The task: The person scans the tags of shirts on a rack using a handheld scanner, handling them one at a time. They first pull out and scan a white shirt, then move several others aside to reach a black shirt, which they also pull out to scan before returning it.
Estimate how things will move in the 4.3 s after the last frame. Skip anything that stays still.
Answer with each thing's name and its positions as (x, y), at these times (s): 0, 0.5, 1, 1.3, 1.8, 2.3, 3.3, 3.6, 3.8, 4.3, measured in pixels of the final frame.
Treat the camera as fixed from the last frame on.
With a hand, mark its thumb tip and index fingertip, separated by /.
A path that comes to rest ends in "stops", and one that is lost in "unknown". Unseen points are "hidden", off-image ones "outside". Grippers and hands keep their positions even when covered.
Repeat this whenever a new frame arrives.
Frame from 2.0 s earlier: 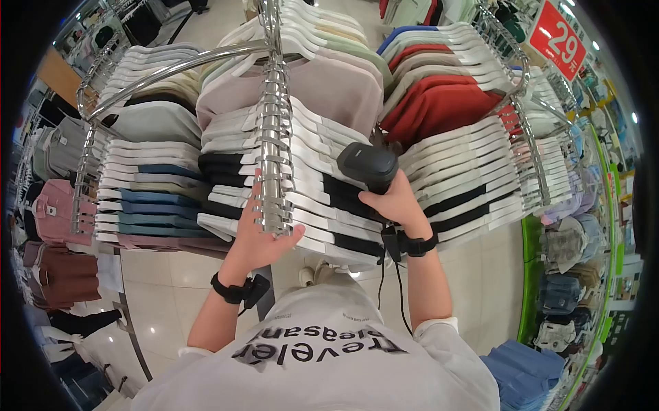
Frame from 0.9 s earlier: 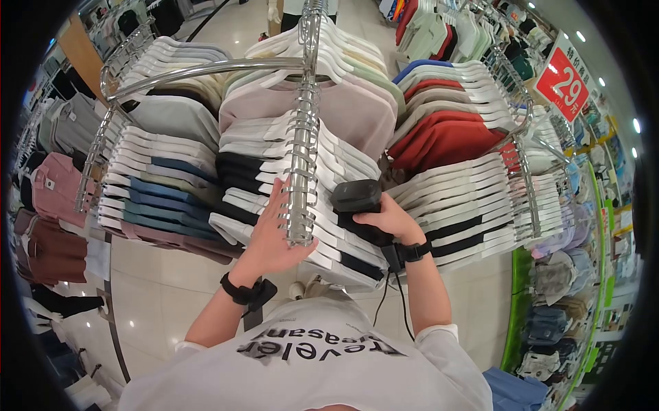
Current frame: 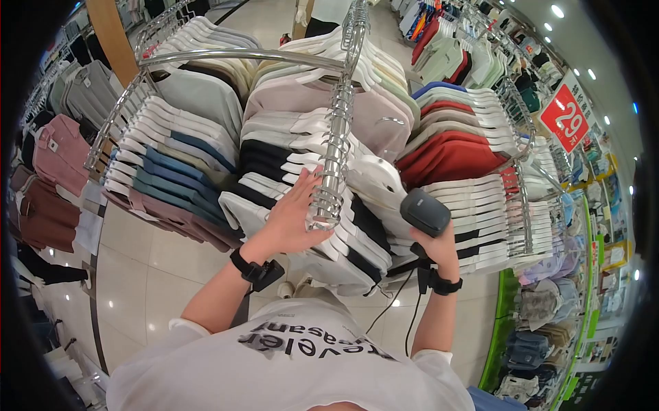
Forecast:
black handheld barcode scanner: (424, 215) (490, 284) (531, 349) (537, 373) (530, 401) (544, 345) (501, 237) (500, 241) (501, 244) (480, 250)
white shirt on a hanger: (379, 193) (418, 236) (457, 258) (479, 265) (491, 276) (390, 240) (320, 221) (321, 216) (312, 222) (302, 271)
left hand: (325, 231)/(325, 184) (324, 228)/(321, 180) (330, 220)/(326, 200) (335, 212)/(326, 176) (335, 211)/(321, 167) (264, 255)/(279, 230) (234, 278)/(234, 270) (225, 276)/(223, 275) (209, 268)/(205, 268) (236, 211)/(213, 187)
right hand: (411, 230)/(417, 215) (467, 293)/(485, 277) (515, 343)/(524, 335) (524, 367)/(536, 359) (523, 400)/(534, 391) (527, 350)/(544, 325) (478, 245)/(482, 223) (476, 251)/(479, 230) (474, 256)/(479, 234) (449, 265)/(453, 241)

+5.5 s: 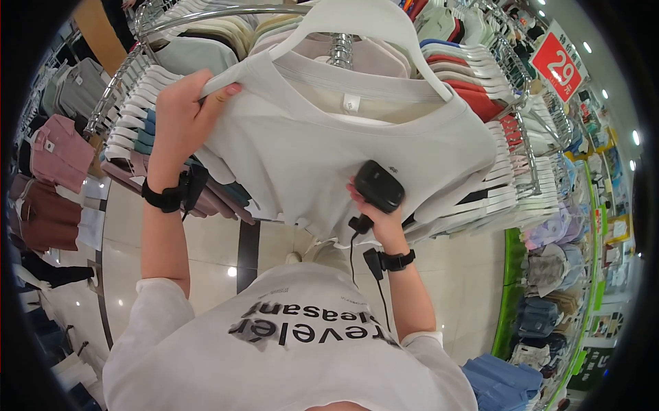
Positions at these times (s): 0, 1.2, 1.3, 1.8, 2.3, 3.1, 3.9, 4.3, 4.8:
black handheld barcode scanner: (378, 189) (375, 220) (371, 226) (397, 242) (438, 213) (438, 234) (430, 236) (453, 237) (391, 230)
white shirt on a hanger: (329, 159) (339, 142) (335, 145) (326, 152) (325, 182) (313, 189) (314, 193) (310, 192) (308, 187)
left hand: (239, 86)/(207, 99) (219, 64)/(199, 79) (219, 64)/(199, 78) (208, 78)/(188, 94) (214, 104)/(198, 109) (208, 120)/(189, 125) (209, 127)/(191, 130) (208, 131)/(190, 134) (199, 133)/(179, 140)
right hand: (357, 206)/(360, 181) (361, 239)/(366, 213) (359, 243)/(363, 220) (383, 259)/(389, 240) (405, 227)/(424, 190) (416, 247)/(434, 205) (412, 253)/(420, 232) (430, 244)/(448, 215) (375, 250)/(381, 230)

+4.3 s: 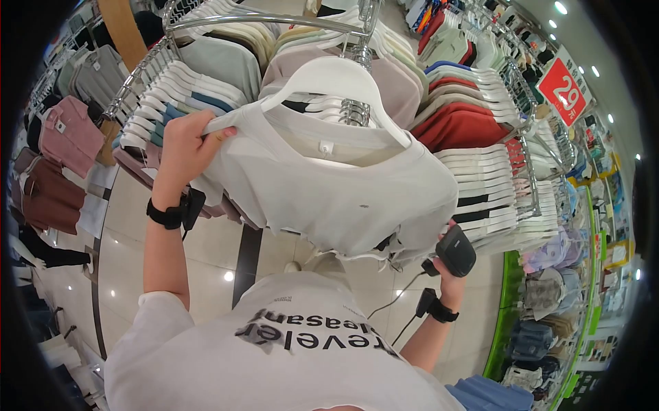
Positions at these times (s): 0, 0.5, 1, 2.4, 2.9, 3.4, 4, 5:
black handheld barcode scanner: (454, 252) (396, 242) (423, 247) (408, 253) (362, 219) (408, 243) (421, 249) (407, 230)
white shirt on a hanger: (324, 198) (323, 193) (326, 206) (336, 215) (317, 222) (325, 228) (332, 235) (329, 215)
left hand: (233, 130)/(214, 130) (225, 130)/(203, 135) (226, 137)/(204, 139) (265, 162)/(233, 159) (278, 187)/(247, 183) (280, 192)/(246, 187) (272, 185)/(250, 182) (259, 147)/(229, 150)
right hand: (432, 258)/(451, 231) (379, 260)/(386, 242) (406, 261)/(415, 246) (378, 260)/(396, 227) (345, 248)/(352, 215) (371, 271)/(375, 222) (389, 277)/(395, 214) (381, 252)/(386, 228)

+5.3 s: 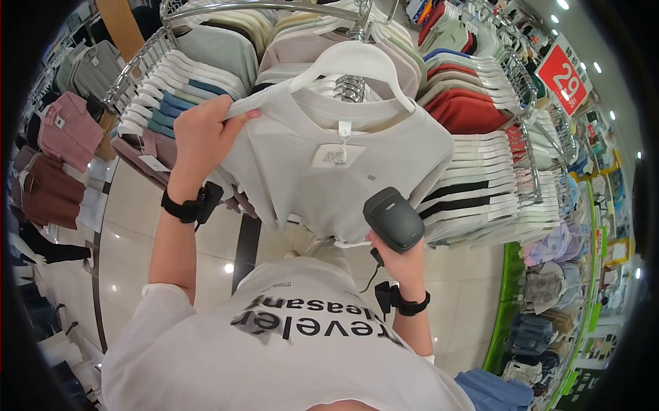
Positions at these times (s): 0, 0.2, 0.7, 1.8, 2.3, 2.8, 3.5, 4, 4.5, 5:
black handheld barcode scanner: (392, 220) (387, 227) (382, 229) (418, 215) (401, 217) (401, 215) (399, 200) (381, 196) (379, 198) (395, 218)
white shirt on a hanger: (327, 183) (327, 183) (328, 183) (314, 213) (313, 214) (314, 203) (313, 193) (324, 196) (336, 198) (340, 202)
left hand: (254, 114)/(220, 122) (253, 113)/(224, 117) (250, 115)/(225, 117) (249, 179)/(227, 177) (260, 182)/(238, 178) (259, 171)/(243, 165) (305, 152)/(291, 119) (346, 145)/(337, 119) (348, 143)/(345, 126) (348, 145)/(343, 125)
right hand: (371, 236)/(376, 222) (368, 239)/(372, 229) (364, 239)/(368, 230) (397, 220)/(408, 211) (382, 223)/(389, 214) (383, 221)/(391, 212) (382, 207)/(390, 195) (364, 204)/(382, 179) (365, 204)/(374, 182) (379, 220)/(385, 213)

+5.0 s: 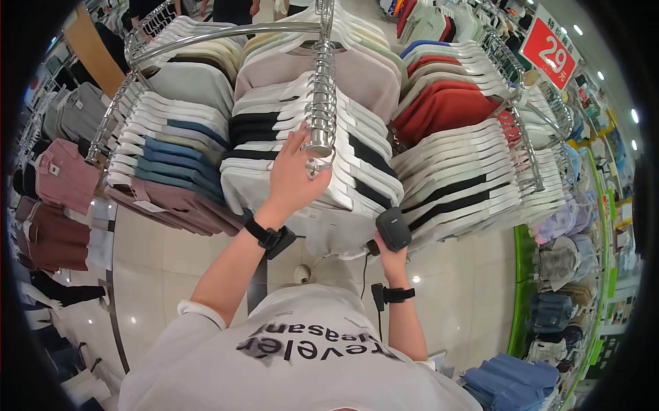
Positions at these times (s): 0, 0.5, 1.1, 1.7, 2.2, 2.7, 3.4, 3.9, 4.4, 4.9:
black handheld barcode scanner: (392, 230) (398, 240) (389, 254) (396, 265) (418, 256) (425, 216) (376, 153) (372, 158) (372, 162) (377, 166)
white shirt on a hanger: (332, 226) (328, 227) (326, 229) (333, 230) (321, 232) (321, 233) (315, 229) (312, 228) (311, 230) (297, 227)
left hand: (328, 170)/(321, 150) (327, 170)/(322, 150) (330, 171)/(323, 150) (327, 169)/(320, 151) (326, 168)/(318, 152) (327, 172)/(314, 134) (328, 172)/(313, 135) (327, 172)/(313, 136) (328, 173)/(312, 137) (256, 179)/(243, 162)
right hand: (376, 234)/(381, 226) (377, 243)/(385, 234) (367, 262)/(374, 248) (379, 274)/(388, 262) (404, 264)/(410, 260) (407, 235)/(421, 217) (363, 182)/(386, 157) (358, 180)/(381, 173) (363, 193)/(384, 171) (366, 195)/(388, 173)

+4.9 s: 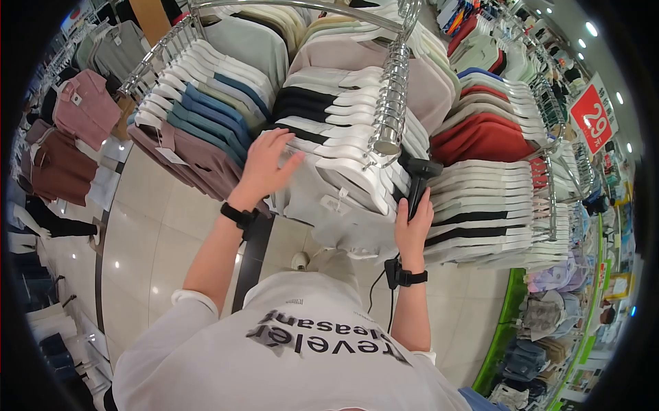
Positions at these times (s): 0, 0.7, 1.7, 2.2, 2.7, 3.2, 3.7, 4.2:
black handheld barcode scanner: (420, 177) (427, 189) (435, 222) (440, 221) (436, 224) (430, 237) (432, 237) (444, 219)
left hand: (301, 156)/(292, 136) (279, 158)/(276, 151) (266, 193)/(260, 173) (239, 189)/(239, 185) (234, 203)/(239, 199) (228, 190)/(229, 187) (227, 199)/(227, 192) (281, 164)/(278, 150)
right hand: (402, 202)/(428, 187) (407, 215)/(410, 207) (400, 243)/(418, 230) (413, 244)/(424, 232) (409, 247)/(421, 233) (412, 251)/(419, 246) (412, 253)/(421, 247) (423, 241)/(428, 233)

